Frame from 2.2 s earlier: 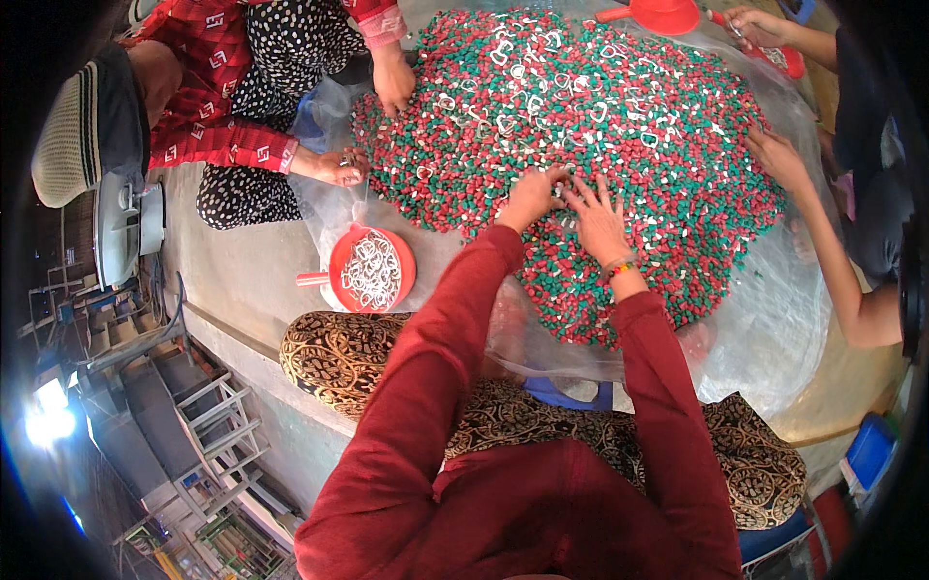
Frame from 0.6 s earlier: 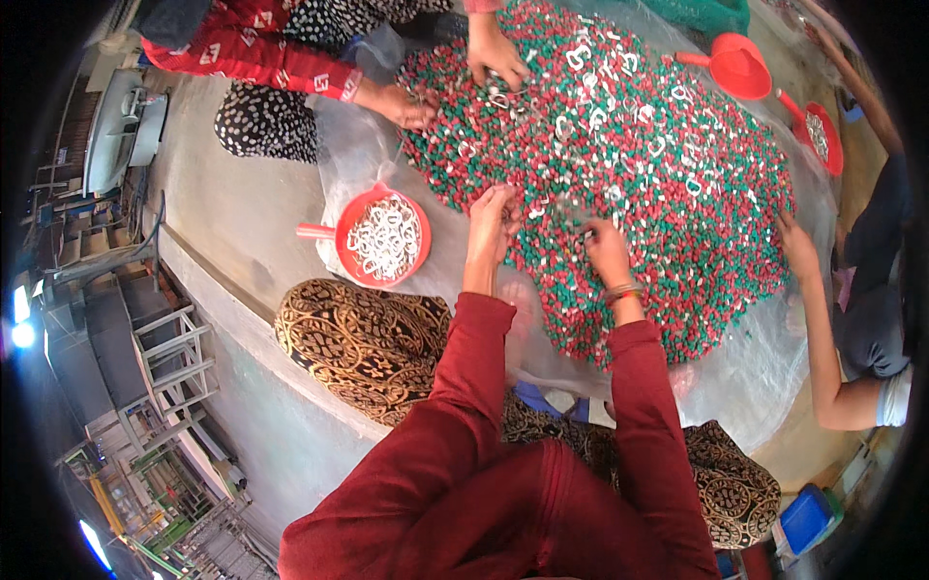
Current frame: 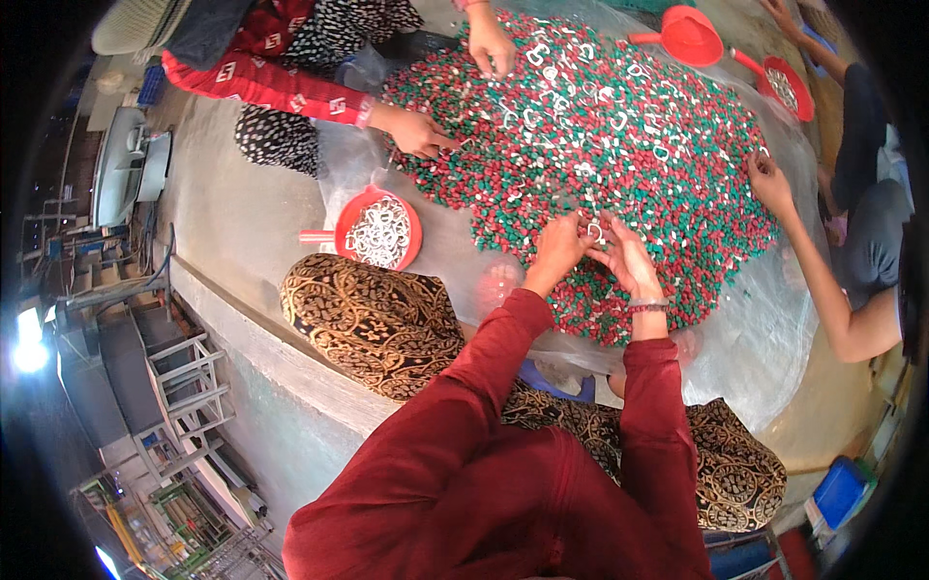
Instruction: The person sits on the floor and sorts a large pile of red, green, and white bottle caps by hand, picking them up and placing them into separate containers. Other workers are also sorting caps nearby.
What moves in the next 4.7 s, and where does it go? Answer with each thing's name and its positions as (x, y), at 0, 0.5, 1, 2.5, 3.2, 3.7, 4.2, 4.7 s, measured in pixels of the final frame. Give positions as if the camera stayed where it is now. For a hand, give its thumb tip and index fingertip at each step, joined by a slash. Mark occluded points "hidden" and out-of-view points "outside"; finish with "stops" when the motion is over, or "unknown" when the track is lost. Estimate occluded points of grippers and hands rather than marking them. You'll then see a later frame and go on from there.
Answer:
bunch of silver metal rings: (592, 232) (541, 222) hidden hidden hidden hidden hidden hidden
bunch of silver metal rings: hidden hidden hidden hidden (622, 260) (643, 262) (664, 264) (667, 242)
left hand: (593, 236)/(582, 224) (539, 229)/(530, 221) (391, 225)/(367, 212) (552, 216)/(552, 193) (587, 215)/(582, 218) (609, 189)/(623, 205) (623, 197)/(632, 208) (663, 214)/(665, 217)
right hand: (616, 217)/(600, 211) (580, 202)/(593, 170) (554, 210)/(546, 194) (608, 272)/(615, 261) (621, 250)/(625, 251) (676, 235)/(688, 223) (682, 257)/(677, 244) (694, 240)/(684, 218)

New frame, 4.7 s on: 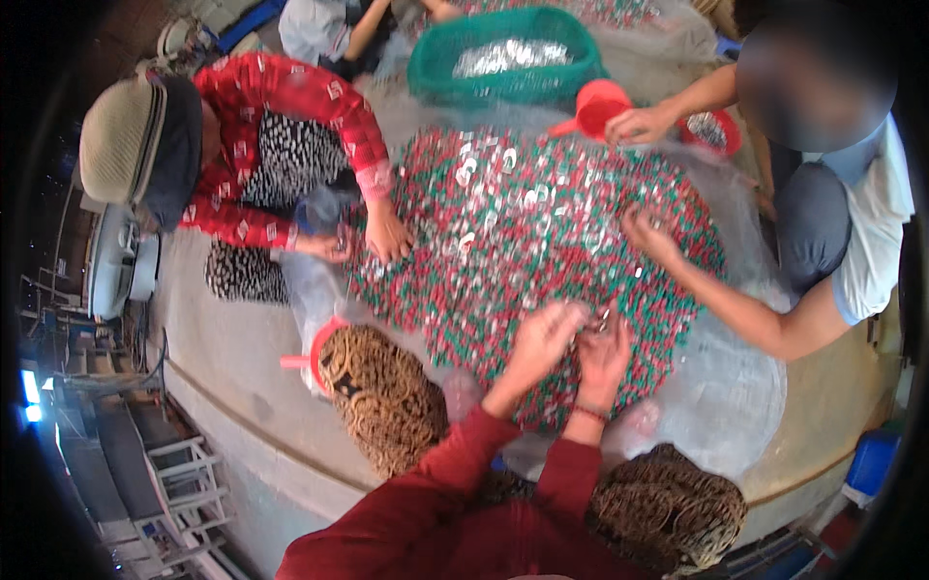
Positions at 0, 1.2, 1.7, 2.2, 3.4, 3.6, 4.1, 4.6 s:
bunch of silver metal rings: (601, 325) (623, 345) (622, 350) (599, 338) (616, 340) (612, 339) (622, 350) (622, 339)
left hand: (578, 308)/(584, 307) (587, 316)/(593, 292) (514, 290)/(507, 279) (545, 272)/(537, 272) (588, 279)/(588, 247) (597, 297)/(602, 277) (483, 237)/(472, 229) (518, 222)/(516, 217)
right hand: (627, 316)/(614, 298) (645, 335)/(643, 307) (641, 334)/(646, 314) (608, 330)/(607, 318) (626, 321)/(621, 311) (622, 319)/(617, 309) (633, 332)/(630, 321) (637, 323)/(634, 315)

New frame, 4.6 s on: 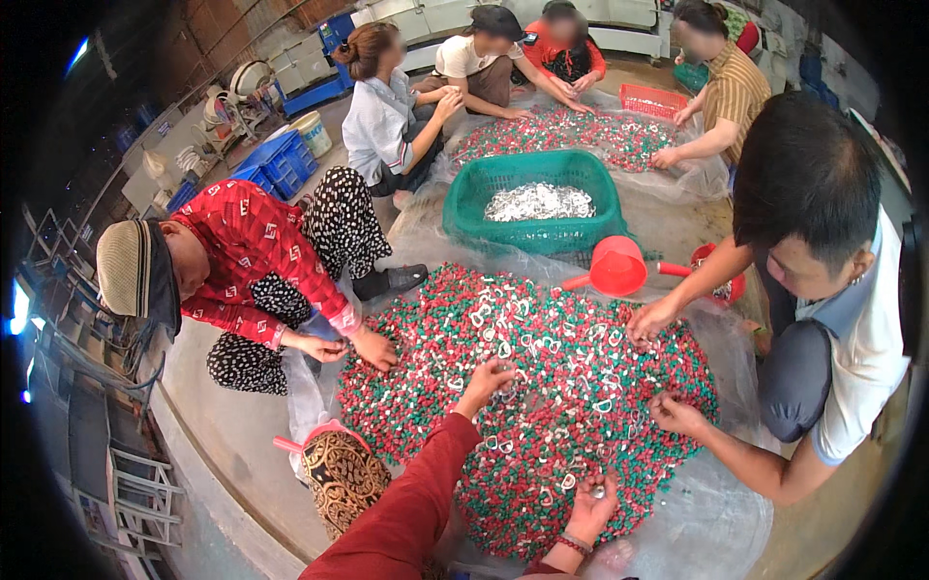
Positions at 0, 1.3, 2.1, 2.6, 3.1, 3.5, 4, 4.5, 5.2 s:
bunch of silver metal rings: (597, 490) (590, 501) (592, 508) (592, 505) (574, 502) (592, 497) (589, 477) (568, 480) (593, 484)
left hand: (513, 373)/(512, 367) (529, 410)/(529, 398) (534, 443)/(541, 434) (552, 437)/(556, 426) (545, 460)/(541, 451) (532, 461)/(535, 442) (505, 416)/(504, 390) (467, 332)/(469, 325) (599, 340)/(594, 321)
right hand: (613, 476)/(612, 468) (603, 486)/(604, 475) (616, 490)/(608, 484) (615, 488)/(607, 481) (595, 480)/(588, 475) (613, 480)/(613, 471) (606, 471)/(599, 457) (582, 463)/(577, 453) (608, 468)/(602, 463)

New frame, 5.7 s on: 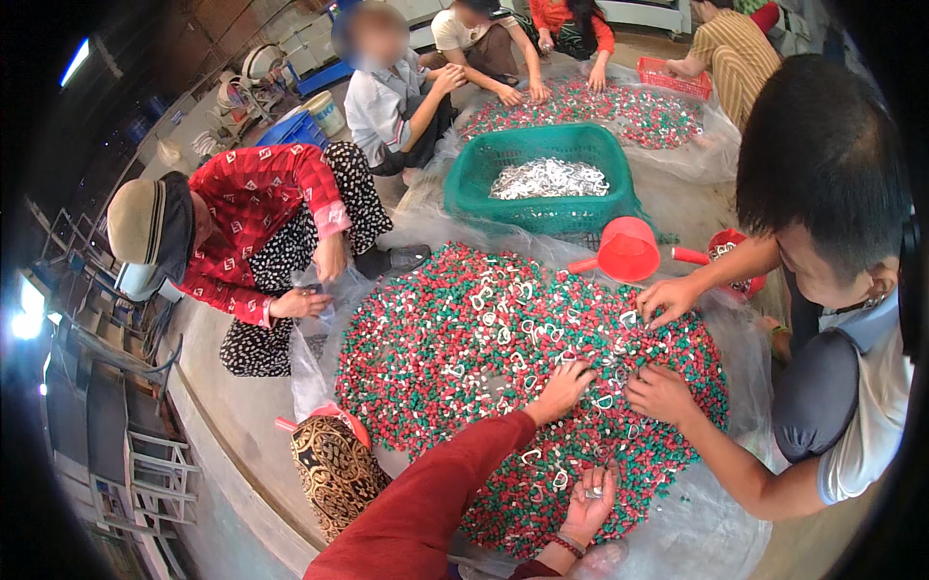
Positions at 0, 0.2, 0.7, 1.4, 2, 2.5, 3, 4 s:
bunch of silver metal rings: (592, 492) (596, 481) (587, 478) (593, 485) (600, 484) (592, 486) (583, 488) (625, 508)
left hand: (583, 387)/(595, 371) (562, 418)/(575, 397) (598, 385)/(605, 364) (544, 439)/(552, 432) (561, 391)/(566, 381) (600, 348)/(605, 346) (609, 369)/(615, 366) (482, 354)/(478, 344)
right hand: (614, 474)/(612, 460) (617, 468)/(614, 451) (615, 461)/(596, 444) (606, 475)/(616, 464) (610, 452)/(617, 439) (627, 451)/(643, 433) (597, 471)/(594, 457) (645, 488)/(650, 477)

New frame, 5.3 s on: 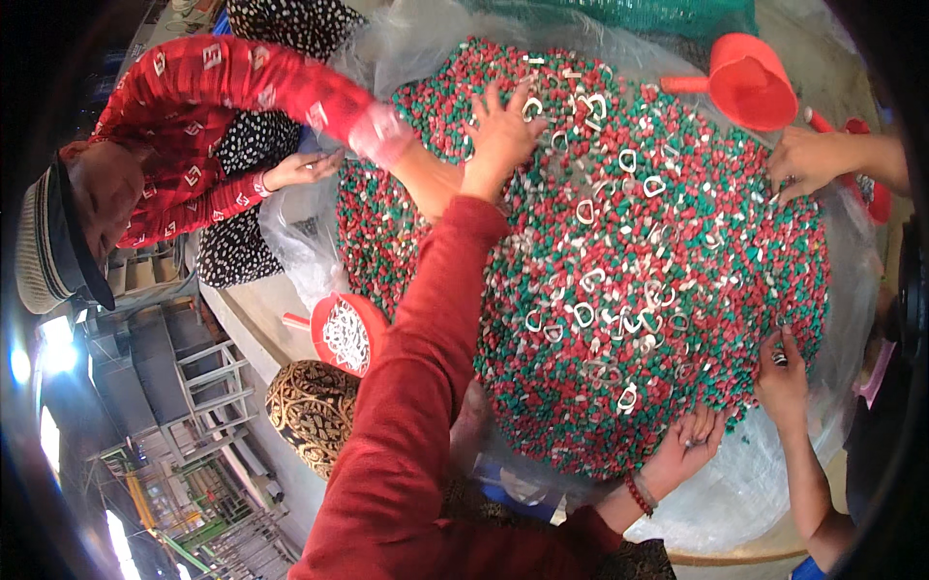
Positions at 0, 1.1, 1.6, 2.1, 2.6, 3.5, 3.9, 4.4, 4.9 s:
bunch of silver metal rings: (694, 438) (680, 511) (666, 562) (594, 552) (604, 567) (620, 468) (629, 467) (642, 469) (639, 471)
left hand: (544, 125)/(524, 83) (590, 396)/(597, 364) (582, 302)/(601, 289) (618, 423)/(625, 419) (585, 292)/(603, 284) (646, 421)/(662, 395) (694, 373)/(702, 361) (649, 235)/(670, 221) (589, 311)/(614, 312)
right hand: (723, 414)/(727, 406) (723, 501)/(722, 499) (704, 550)/(704, 549) (623, 534)/(626, 529) (637, 553)/(645, 544) (648, 461)/(650, 428) (666, 449)/(661, 442) (679, 454)/(677, 445) (677, 455)/(674, 446)

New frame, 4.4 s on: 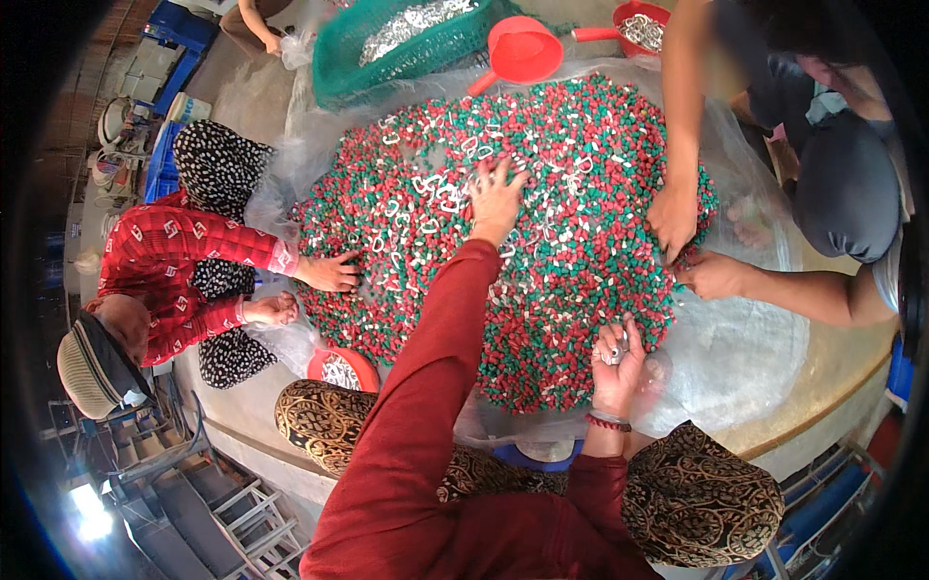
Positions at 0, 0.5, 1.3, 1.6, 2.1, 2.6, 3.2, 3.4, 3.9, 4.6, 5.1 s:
bunch of silver metal rings: (614, 354) (611, 355) (554, 343) (569, 348) (571, 344) (541, 341) (733, 486) (802, 539) outside (803, 508) hidden
left hand: (515, 192)/(524, 173) (502, 268)/(523, 259) (548, 215)/(551, 203) (576, 197)/(575, 149) (530, 219)/(530, 207) (507, 232)/(515, 223) (345, 302)/(353, 282) (457, 299)/(454, 287) (580, 297)/(576, 253) (252, 398)/(230, 383) (331, 452)/(345, 426)
right hand: (636, 322)/(629, 316) (631, 322)/(624, 317) (568, 309)/(562, 307) (583, 310)/(576, 310) (583, 311)/(576, 310) (552, 322)/(545, 304) (682, 381)/(687, 361) unknown

